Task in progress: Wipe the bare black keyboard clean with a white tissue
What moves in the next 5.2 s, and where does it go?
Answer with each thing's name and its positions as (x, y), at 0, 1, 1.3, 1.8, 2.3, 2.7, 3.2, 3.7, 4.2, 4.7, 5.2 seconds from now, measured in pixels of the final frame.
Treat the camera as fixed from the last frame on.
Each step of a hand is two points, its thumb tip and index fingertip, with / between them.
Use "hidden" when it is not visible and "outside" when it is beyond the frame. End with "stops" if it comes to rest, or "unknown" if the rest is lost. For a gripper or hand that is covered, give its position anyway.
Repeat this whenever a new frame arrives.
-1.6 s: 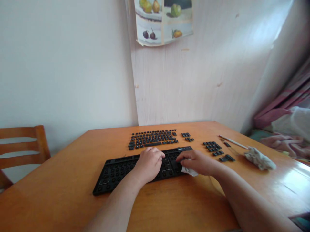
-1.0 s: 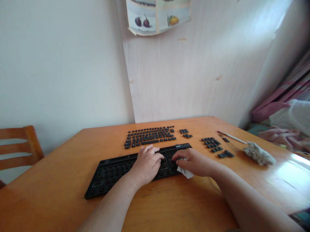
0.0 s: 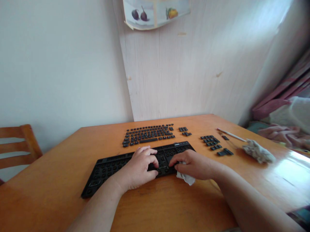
white tissue: (186, 177) (186, 178) (185, 179) (186, 179) (186, 179) (185, 179) (184, 180) (184, 172) (176, 161) (170, 159) (176, 153)
left hand: (155, 173)/(157, 170) (156, 170)/(158, 171) (155, 166)/(157, 170) (152, 164)/(156, 166) (148, 164)/(154, 166) (150, 166)/(157, 168) (150, 167)/(157, 169) (150, 167)/(156, 170) (175, 172)/(169, 161) (167, 161)/(167, 165) (161, 165)/(152, 145)
right hand: (180, 169)/(171, 171) (179, 169)/(170, 171) (179, 169)/(170, 169) (179, 169)/(171, 171) (180, 169)/(168, 168) (179, 169)/(167, 169) (179, 170)/(168, 170) (179, 162)/(169, 160) (173, 152)/(171, 150) (165, 164)/(166, 160) (174, 152)/(174, 154)

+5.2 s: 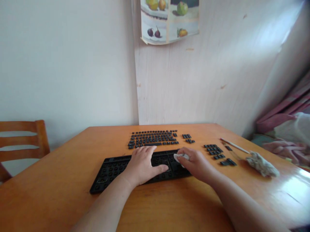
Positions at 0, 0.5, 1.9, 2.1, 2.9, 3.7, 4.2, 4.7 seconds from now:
white tissue: (181, 158) (178, 160) (235, 166) (243, 166) (269, 165) (268, 167) (266, 165) (268, 168)
bare black keyboard: (145, 168) (145, 170) (148, 169) (149, 167) (152, 162) (151, 163) stops
left hand: (166, 168)/(158, 148) (165, 184)/(158, 151) (165, 178)/(155, 150) (164, 177)/(155, 150) (161, 174)/(153, 150) (162, 174)/(154, 149) (162, 175)/(154, 150) (162, 177)/(154, 148)
right hand: (178, 157)/(179, 159) (177, 163)/(174, 164) (228, 164)/(225, 164) unknown

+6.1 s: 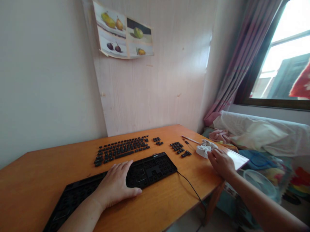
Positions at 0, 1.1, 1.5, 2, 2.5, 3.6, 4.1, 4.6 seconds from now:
bare black keyboard: (126, 180) (130, 181) (129, 182) (132, 181) (135, 178) stops
left hand: (138, 190)/(132, 162) (146, 193)/(137, 161) (145, 192)/(137, 161) (145, 189)/(136, 160) (81, 152)/(88, 154) (164, 170)/(149, 157) (171, 169)/(159, 155) (88, 193)/(72, 183)
right hand: (209, 153)/(212, 158) (189, 152)/(193, 157) (175, 153)/(180, 159) (173, 158)/(179, 163) stops

